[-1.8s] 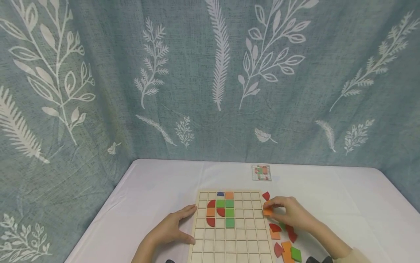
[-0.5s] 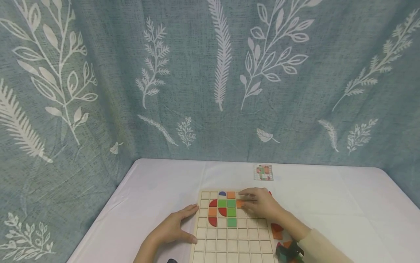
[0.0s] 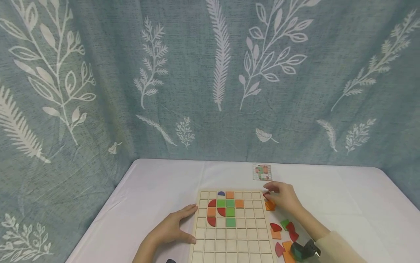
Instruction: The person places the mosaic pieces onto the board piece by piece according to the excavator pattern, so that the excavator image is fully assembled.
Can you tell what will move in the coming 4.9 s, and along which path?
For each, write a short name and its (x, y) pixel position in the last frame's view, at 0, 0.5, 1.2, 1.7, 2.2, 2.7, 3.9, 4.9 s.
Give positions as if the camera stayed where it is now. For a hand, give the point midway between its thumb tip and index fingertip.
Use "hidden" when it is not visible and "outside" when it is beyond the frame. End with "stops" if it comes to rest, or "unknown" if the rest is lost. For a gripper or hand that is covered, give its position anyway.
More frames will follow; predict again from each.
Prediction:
red quarter-circle tile: (266, 194) (267, 195) (269, 194) (267, 195) (254, 196) (248, 196) stops
right hand: (254, 189) (255, 192) (254, 193) (253, 193) (241, 194) (236, 193) (261, 199) (259, 223)

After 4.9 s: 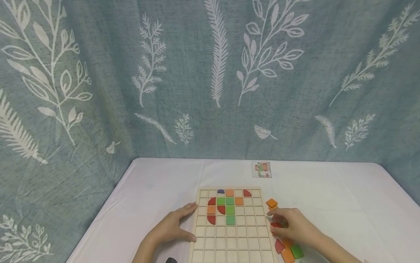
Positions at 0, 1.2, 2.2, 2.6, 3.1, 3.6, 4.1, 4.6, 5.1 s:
red quarter-circle tile: (276, 225) (275, 223) (243, 195) (239, 193) stops
right hand: (258, 220) (261, 220) (231, 194) (227, 193) (228, 191) (228, 190) (229, 191) (238, 186) (264, 191)

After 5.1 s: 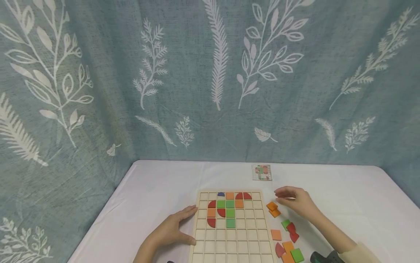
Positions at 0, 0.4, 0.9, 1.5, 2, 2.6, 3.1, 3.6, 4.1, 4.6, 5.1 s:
bright orange square tile: (272, 206) (272, 206) (271, 207) (277, 203) (268, 202) (249, 203) stops
right hand: (264, 194) (263, 199) (258, 201) (264, 199) (255, 199) (238, 201) (238, 203) (243, 195) (258, 201) (260, 210) (263, 210)

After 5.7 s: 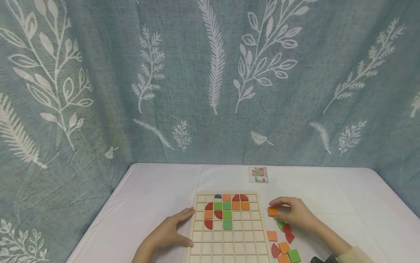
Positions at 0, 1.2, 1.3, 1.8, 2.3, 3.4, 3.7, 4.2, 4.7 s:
bright orange square tile: (272, 212) (248, 209) (246, 211) (247, 215) stops
right hand: (261, 208) (237, 206) (236, 207) (236, 212) (235, 213) (260, 229) stops

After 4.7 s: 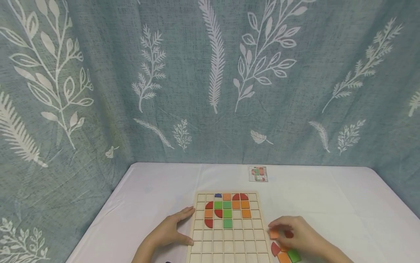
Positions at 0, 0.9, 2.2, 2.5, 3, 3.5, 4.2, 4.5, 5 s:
light orange square tile: (274, 234) (259, 220) (236, 213) stops
red quarter-circle tile: (275, 249) (275, 249) (275, 249) (275, 249) (275, 249) (275, 249) (276, 248) (276, 247) (274, 234)
right hand: (261, 230) (247, 216) (226, 212) (226, 212) (244, 216) (267, 225) (260, 243) (259, 244) (259, 232)

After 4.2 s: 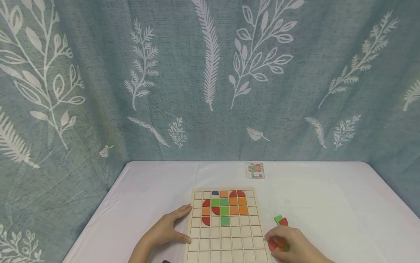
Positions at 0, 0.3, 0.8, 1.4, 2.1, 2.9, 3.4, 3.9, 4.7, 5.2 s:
red quarter-circle tile: (272, 245) (272, 244) (271, 231) (242, 223) (234, 220) stops
right hand: (257, 240) (256, 241) (256, 229) (229, 220) (221, 219) (222, 217) (224, 217) (240, 207) (273, 216) (269, 220)

